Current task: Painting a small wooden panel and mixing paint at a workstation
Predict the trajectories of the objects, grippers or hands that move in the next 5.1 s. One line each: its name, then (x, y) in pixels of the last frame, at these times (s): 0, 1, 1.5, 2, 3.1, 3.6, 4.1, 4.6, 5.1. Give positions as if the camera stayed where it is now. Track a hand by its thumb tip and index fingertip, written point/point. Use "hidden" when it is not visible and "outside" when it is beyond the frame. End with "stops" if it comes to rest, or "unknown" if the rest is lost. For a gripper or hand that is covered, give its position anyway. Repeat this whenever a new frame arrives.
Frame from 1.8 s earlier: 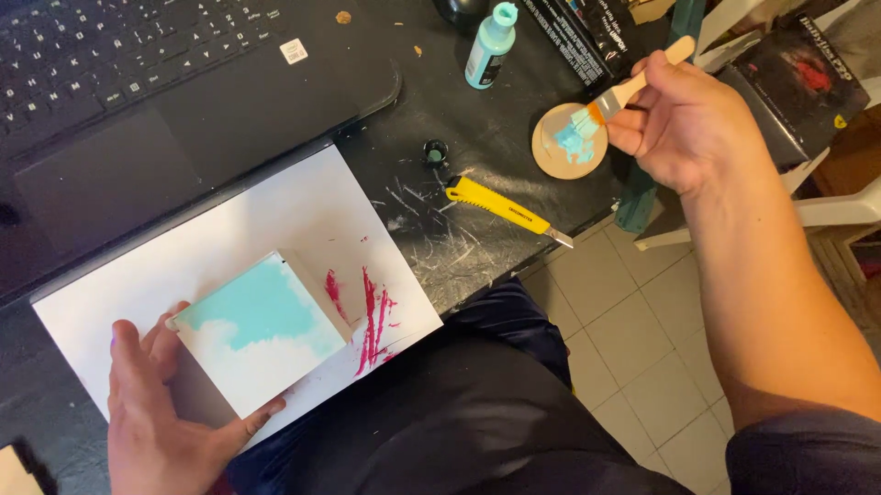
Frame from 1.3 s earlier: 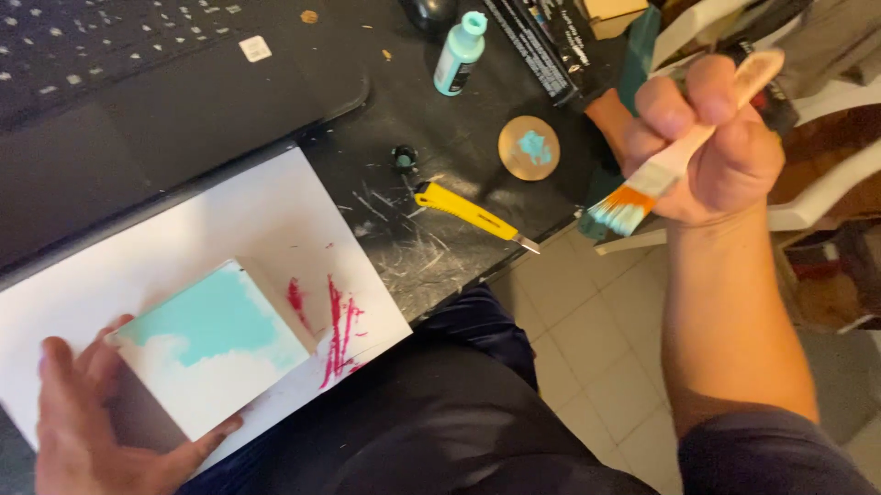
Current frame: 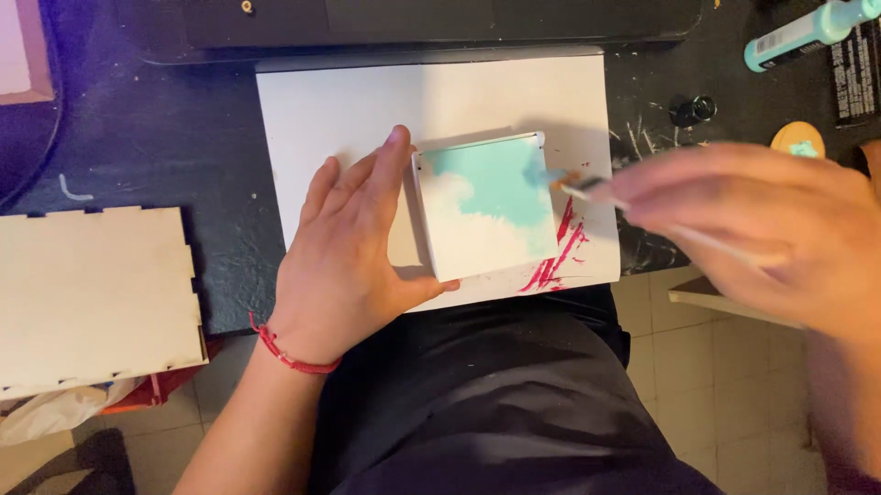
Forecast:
flat paintbrush with wooden handle: (668, 223) (638, 157) (616, 136) (627, 116) (625, 155) (644, 81) (676, 93) (651, 76) (618, 105)
right hand: (650, 243)/(622, 219) (606, 179)/(628, 151) (588, 155)/(586, 129) (579, 142)/(585, 104) (618, 160)/(609, 150) (611, 83)/(644, 58) (641, 107)/(642, 96) (604, 98)/(619, 70) (580, 122)/(586, 109)

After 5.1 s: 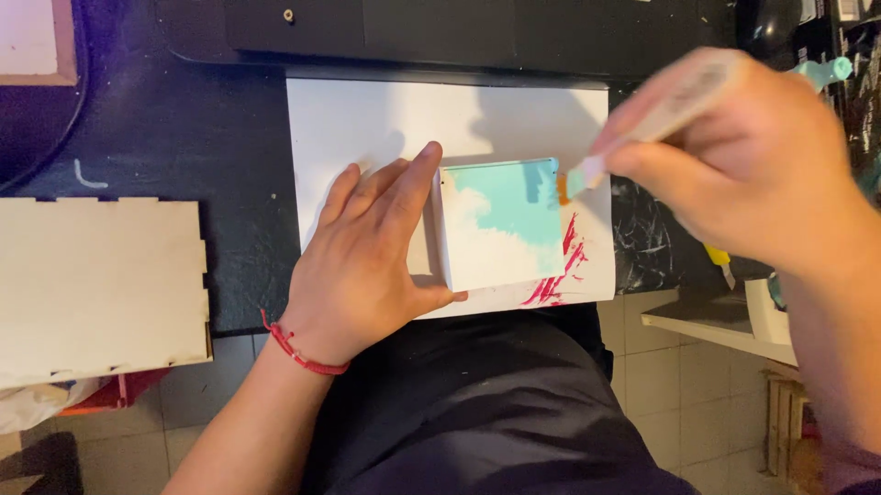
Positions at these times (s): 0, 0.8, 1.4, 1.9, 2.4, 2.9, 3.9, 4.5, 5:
flat paintbrush with wooden handle: (640, 135) (590, 92) (594, 154) (620, 164) (627, 254) outside outside outside (772, 238)
small white and turquoise wooden box: (500, 224) (499, 225) (499, 225) (502, 227) (504, 227) (474, 224) (445, 220) (452, 221) (503, 217)
left hand: (456, 302)/(431, 155) (455, 303)/(429, 152) (456, 305)/(429, 153) (456, 305)/(430, 154) (456, 301)/(436, 156) (457, 303)/(417, 164) (435, 299)/(369, 149) (443, 304)/(392, 164) (473, 295)/(431, 159)
right hand: (604, 147)/(610, 135) (548, 107)/(570, 89) (578, 167)/(575, 151) (599, 172)/(591, 163) (624, 259)/(612, 254) outside outside outside (825, 247)/(815, 215)

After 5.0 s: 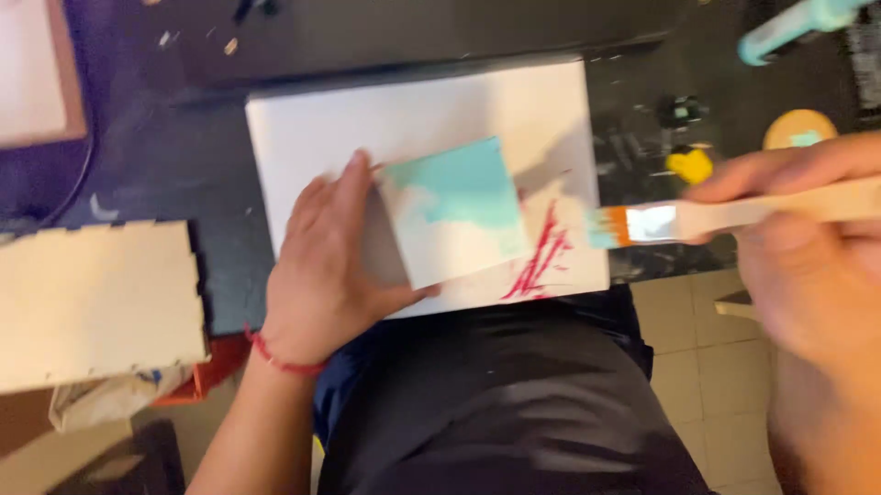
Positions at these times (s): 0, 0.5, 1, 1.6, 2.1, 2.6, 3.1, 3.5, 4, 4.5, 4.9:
flat paintbrush with wooden handle: (736, 213) (594, 251) (589, 284) (630, 243) (619, 224) (641, 232) (643, 207) (557, 269) (561, 218) (578, 211) (605, 249)
right hand: (796, 219)/(791, 180) (570, 261)/(588, 237) (575, 296)/(590, 260) (594, 260)/(602, 232) (582, 246)/(599, 208) (604, 252)/(602, 224) (624, 211)/(608, 208) (540, 281)/(522, 268) (539, 214)/(550, 207) (555, 194)/(555, 210) (572, 230)/(578, 233)

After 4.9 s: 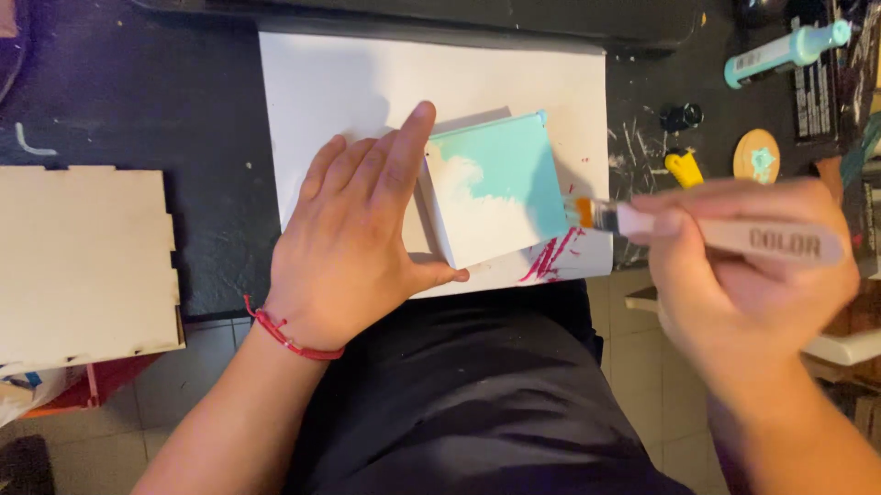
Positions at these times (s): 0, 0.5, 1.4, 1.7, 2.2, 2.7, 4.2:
flat paintbrush with wooden handle: (695, 230) (643, 256) (651, 247) (649, 273) (695, 234) (748, 78) (597, 32)
left hand: (459, 286)/(420, 111) (460, 286)/(424, 112) (461, 283)/(420, 119) (462, 283)/(421, 118) (464, 284)/(423, 119) (466, 283)/(423, 116) (452, 289)/(420, 144)
right hand: (656, 212)/(668, 214) (637, 274)/(638, 265) (648, 267)/(634, 255) (644, 275)/(623, 269) (682, 246)/(663, 243) (695, 102)/(707, 84) (557, 51)/(590, 29)

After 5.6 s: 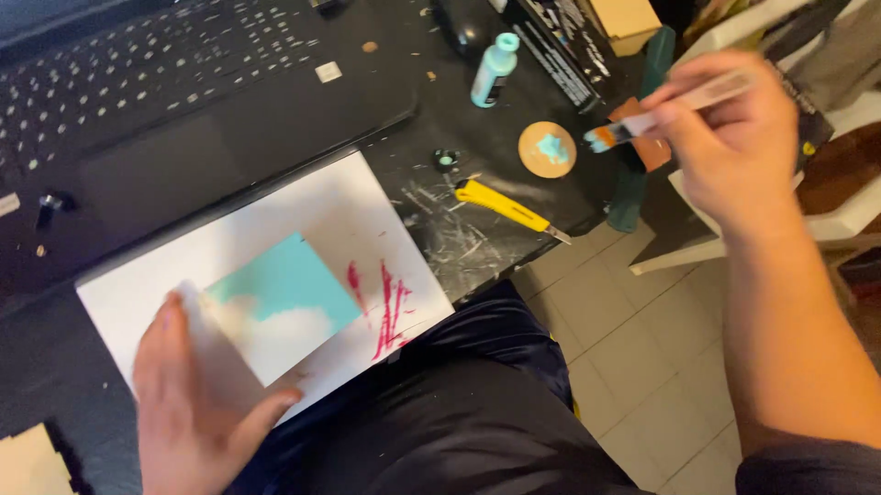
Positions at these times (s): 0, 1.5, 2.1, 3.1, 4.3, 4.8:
flat paintbrush with wooden handle: (668, 113) (603, 94) (677, 41) (279, 333) (237, 313) (220, 352)
left hand: (299, 399)/(185, 309) (593, 246)/(559, 174) (588, 248)/(558, 182) (300, 395)/(156, 299) (298, 396)/(139, 309) (301, 403)/(122, 311)
right hand: (660, 102)/(688, 72) (589, 95)/(595, 96) (683, 13)/(687, 21) (269, 348)/(269, 340) (222, 325)/(231, 331) (213, 374)/(215, 368)

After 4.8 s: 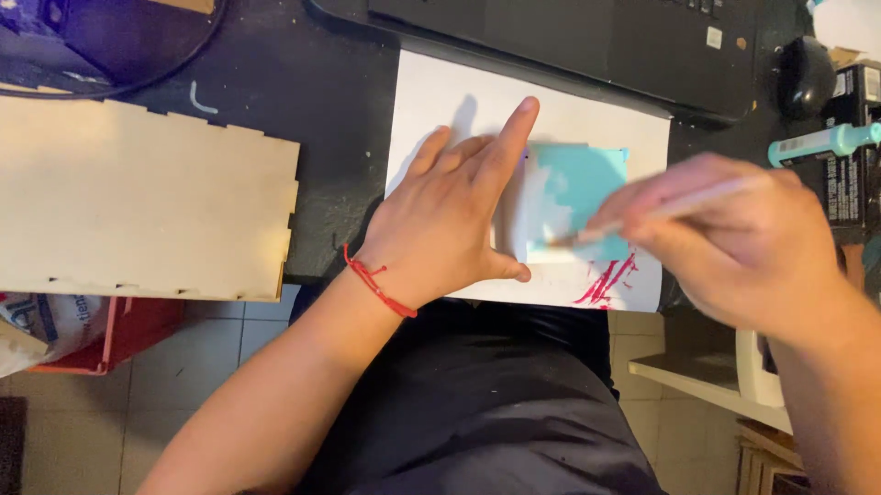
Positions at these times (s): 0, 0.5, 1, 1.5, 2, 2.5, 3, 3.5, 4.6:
flat paintbrush with wooden handle: (654, 214) (631, 177) (693, 181) (658, 232) (670, 258) (721, 252) (745, 246) (707, 237) (858, 251)
right hand: (616, 227)/(604, 223) (597, 185)/(594, 177) (683, 166)/(695, 172) (643, 243)/(633, 229) (660, 273)/(643, 263) (684, 258)/(675, 252) (696, 239)/(683, 239) (663, 246)/(661, 244) (856, 256)/(843, 248)

